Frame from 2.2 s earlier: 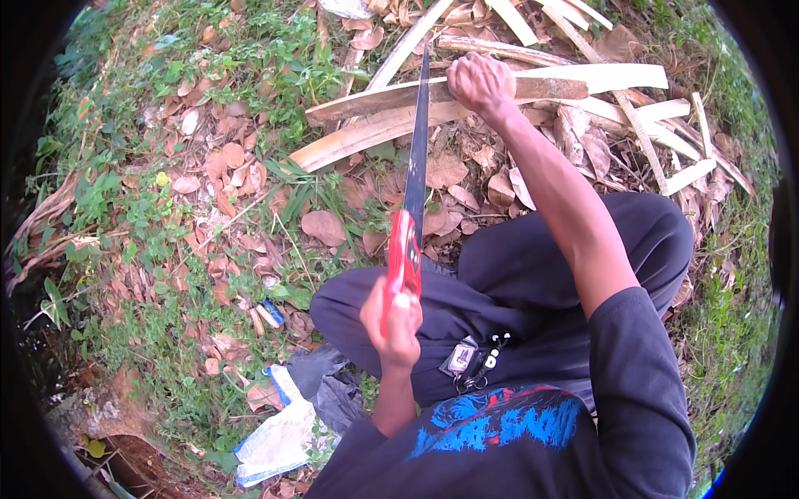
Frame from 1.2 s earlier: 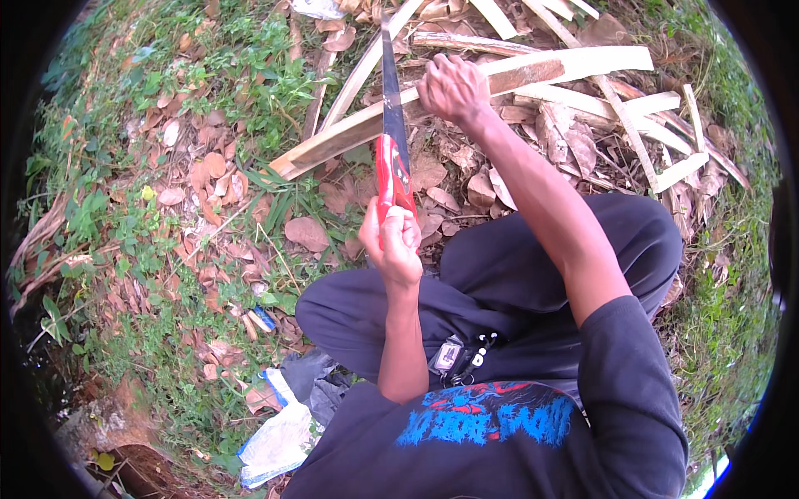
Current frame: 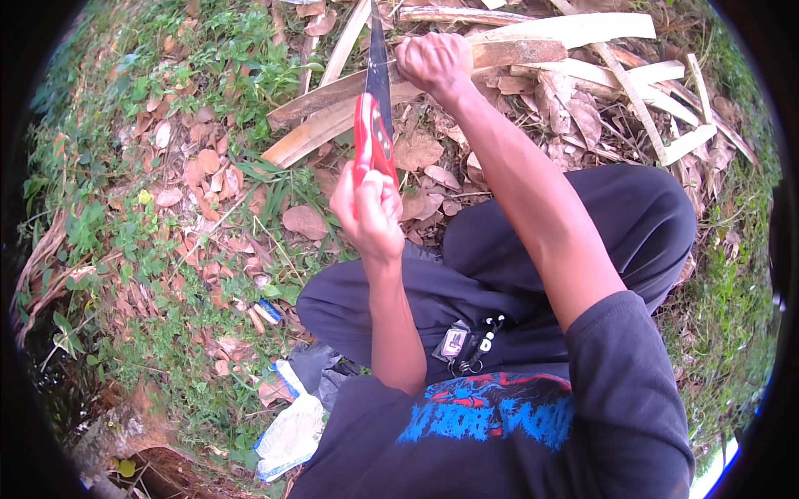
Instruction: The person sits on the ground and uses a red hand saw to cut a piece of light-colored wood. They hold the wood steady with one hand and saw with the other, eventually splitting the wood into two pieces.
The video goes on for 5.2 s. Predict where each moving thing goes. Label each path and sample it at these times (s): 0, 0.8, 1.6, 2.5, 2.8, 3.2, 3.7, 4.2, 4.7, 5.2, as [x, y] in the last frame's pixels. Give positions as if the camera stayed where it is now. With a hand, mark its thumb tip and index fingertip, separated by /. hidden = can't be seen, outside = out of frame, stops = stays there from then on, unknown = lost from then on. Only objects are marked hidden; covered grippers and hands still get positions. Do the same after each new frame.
red-handled hand saw: [375, 106] [374, 143] [391, 203] [371, 136] [378, 263] [303, 293] [304, 262] [351, 167] [369, 147] [374, 156]
shorter wood strip with brown bark side: [409, 67] [402, 65] [409, 67] [406, 64] [410, 58] [405, 65] [412, 51] [401, 57] stops
left hand: [370, 174]/[380, 184] [374, 228]/[380, 209] [390, 275]/[400, 266] [370, 210]/[380, 208] [369, 362]/[378, 346] [324, 385]/[332, 373] [324, 355]/[331, 338] [360, 255]/[369, 243] [379, 235]/[389, 225] [384, 236]/[397, 232]
right hand: [408, 43]/[420, 64] [404, 43]/[417, 61] [414, 40]/[424, 53] [412, 42]/[420, 56] [410, 37]/[419, 42] [412, 73]/[416, 42] [435, 44]/[420, 29] [402, 38]/[431, 44] [410, 31]/[429, 24] [406, 36]/[436, 39]

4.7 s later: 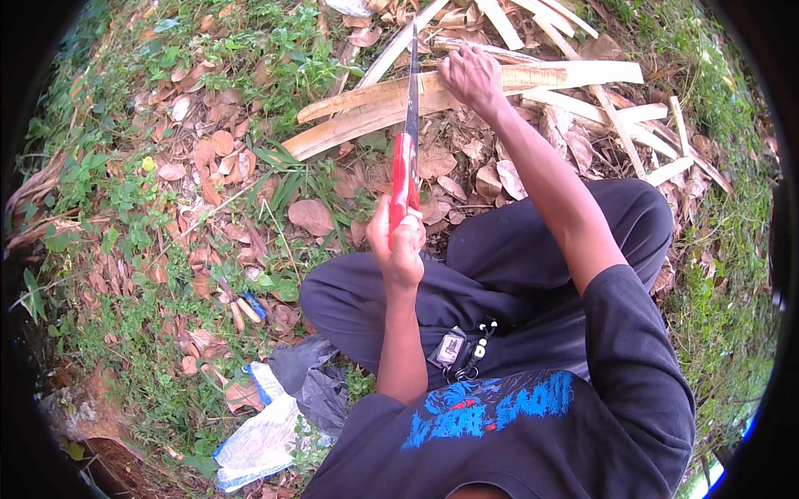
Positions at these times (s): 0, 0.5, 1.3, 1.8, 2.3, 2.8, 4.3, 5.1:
red-handled hand saw: [408, 140] [409, 150] [423, 149] [414, 154] [420, 160] [415, 156] [419, 161] [415, 140]
left hand: [405, 219]/[413, 213] [408, 223]/[418, 222] [425, 228]/[433, 225] [407, 234]/[419, 232] [417, 238]/[424, 241] [408, 231]/[419, 233] [412, 243]/[420, 243] [403, 208]/[414, 211]
right hand: [441, 59]/[456, 57] [436, 63]/[459, 71] [440, 58]/[454, 72] [437, 57]/[454, 80] [438, 61]/[448, 62] [451, 59]/[461, 59] [444, 70]/[461, 78] [425, 55]/[454, 82]

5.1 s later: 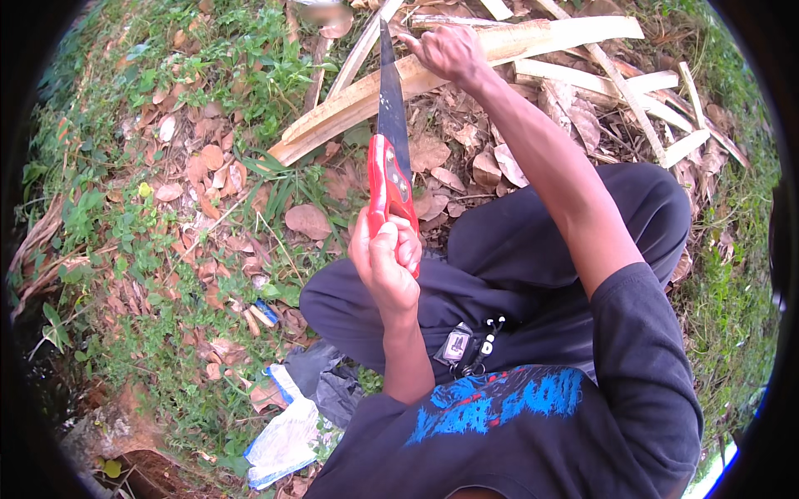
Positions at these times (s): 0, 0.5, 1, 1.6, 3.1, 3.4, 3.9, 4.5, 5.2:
red-handled hand saw: [391, 145] [385, 130] [395, 120] [398, 142] [378, 79] [401, 162] [405, 173] [396, 155] [394, 156]
left hand: [384, 223]/[397, 224] [382, 216]/[394, 218] [390, 187]/[401, 194] [402, 224]/[412, 221] [372, 122]/[386, 139] [396, 252]/[407, 229] [400, 266]/[412, 251] [392, 234]/[407, 235] [394, 234]/[408, 227]
right hand: [402, 38]/[440, 63] [417, 36]/[433, 49] [423, 38]/[441, 53] [421, 38]/[432, 52] [416, 45]/[432, 60] [427, 44]/[436, 59] [424, 40]/[430, 45] [421, 42]/[426, 42] [418, 44]/[423, 50]

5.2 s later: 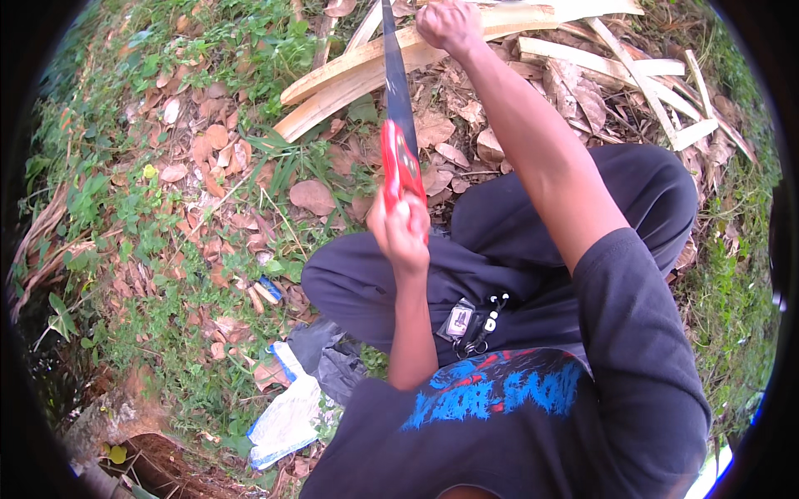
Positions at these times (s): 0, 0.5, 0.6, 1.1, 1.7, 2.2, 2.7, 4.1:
red-handled hand saw: [399, 125] [385, 229] [383, 233] [341, 242] [306, 250] [339, 289] [325, 342] [233, 270]
shorter wood strip with brown bark side: [413, 36] [418, 40] [421, 39] [420, 44] [421, 73] [432, 99] [430, 104] [419, 40]
left hand: [399, 202]/[413, 196] [367, 343]/[382, 324] [358, 348]/[374, 329] [266, 354]/[315, 333] [200, 376]/[257, 335] [289, 382]/[311, 347] [261, 444]/[292, 401] [218, 382]/[234, 343]
right hand: [425, 19]/[431, 26] [415, 20]/[428, 7] [418, 32]/[429, 12] [429, 61]/[429, 32] [439, 75]/[425, 60] [446, 102]/[436, 75] [452, 97]/[435, 78] [453, 39]/[445, 14]

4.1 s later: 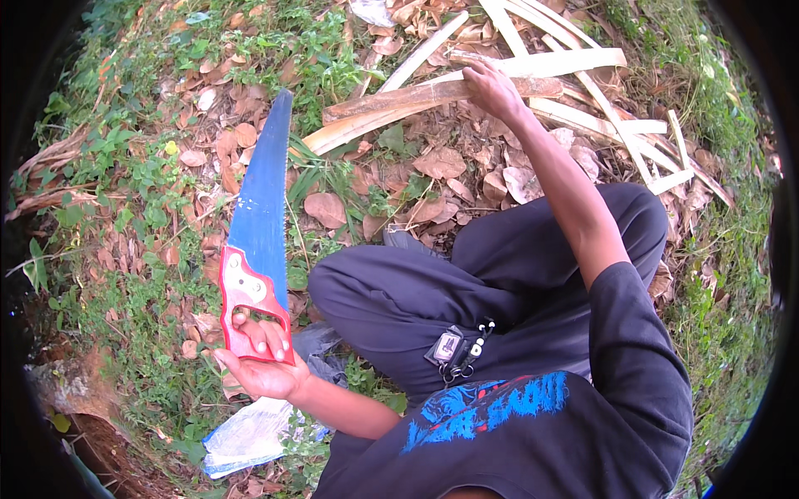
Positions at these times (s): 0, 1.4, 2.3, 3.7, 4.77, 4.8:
red-handled hand saw: [257, 243] [339, 147] [419, 104] [433, 133] [430, 141] [423, 122]
left hand: [210, 352]/[238, 315] [327, 232]/[338, 219] [418, 155]/[420, 154] [425, 180]/[443, 188] [418, 186]/[433, 183] [414, 169]/[426, 166]
right hand: [471, 94]/[468, 71] [445, 63]/[459, 75] [445, 64]/[460, 74] [449, 61]/[457, 73] [447, 62]/[451, 75] [445, 63]/[449, 76]

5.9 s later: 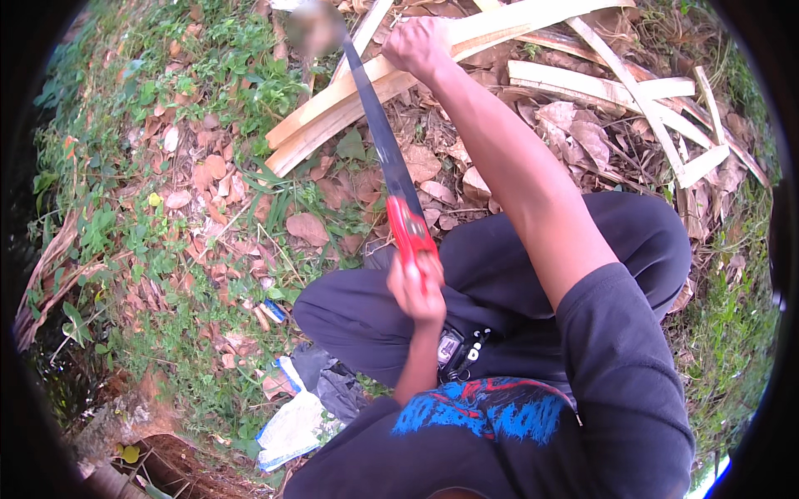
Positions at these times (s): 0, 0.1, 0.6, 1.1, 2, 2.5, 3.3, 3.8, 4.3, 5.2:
red-handled hand saw: [402, 197] [408, 209] [355, 174] [377, 223] [396, 216] [371, 201] [348, 247] [369, 265] [381, 256] [411, 130]
shorter wood strip with brown bark side: [387, 64] [387, 63] [392, 53] [420, 95] [427, 90] [421, 86] [427, 88] [435, 83] [443, 81] [445, 81]
left hand: [402, 261]/[417, 254] [411, 277]/[426, 261] [347, 241]/[362, 245] [380, 286]/[387, 288] [400, 277]/[412, 284] [359, 263]/[377, 270] [323, 305]/[342, 312] [361, 334]/[378, 339] [390, 326]/[400, 328] [413, 200]/[421, 202]
right hand: [388, 35]/[402, 48] [395, 38]/[407, 51] [422, 62]/[430, 31] [488, 106]/[476, 71] [418, 60]/[446, 62] [432, 70]/[442, 83] [420, 63]/[447, 77] [434, 75]/[457, 64] [450, 52]/[475, 61] [456, 55]/[471, 63]

